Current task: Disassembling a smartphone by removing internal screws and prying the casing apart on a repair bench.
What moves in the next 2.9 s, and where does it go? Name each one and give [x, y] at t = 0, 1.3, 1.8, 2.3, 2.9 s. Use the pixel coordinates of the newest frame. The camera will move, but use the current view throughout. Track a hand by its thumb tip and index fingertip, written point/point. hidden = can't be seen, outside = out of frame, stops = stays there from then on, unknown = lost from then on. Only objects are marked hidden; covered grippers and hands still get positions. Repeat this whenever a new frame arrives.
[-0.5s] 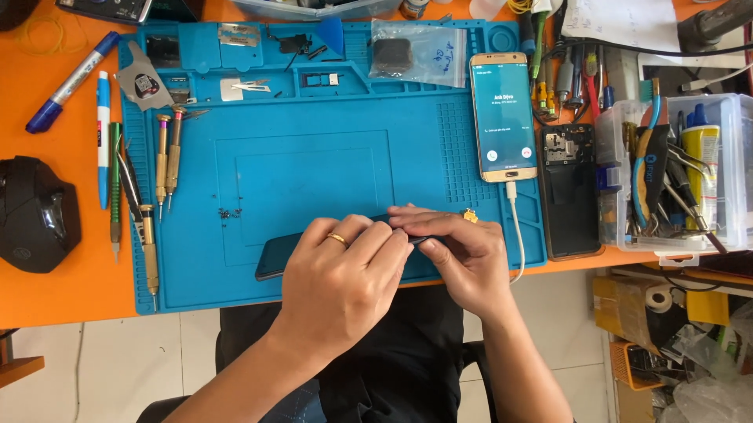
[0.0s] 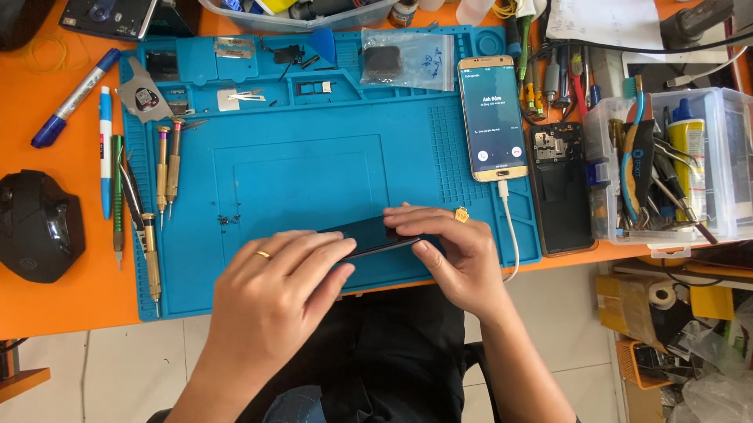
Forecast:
right hand: [412, 244]/[393, 229] [539, 181]/[516, 156] [523, 167]/[500, 146] [555, 155]/[535, 127] [505, 151]/[534, 119]

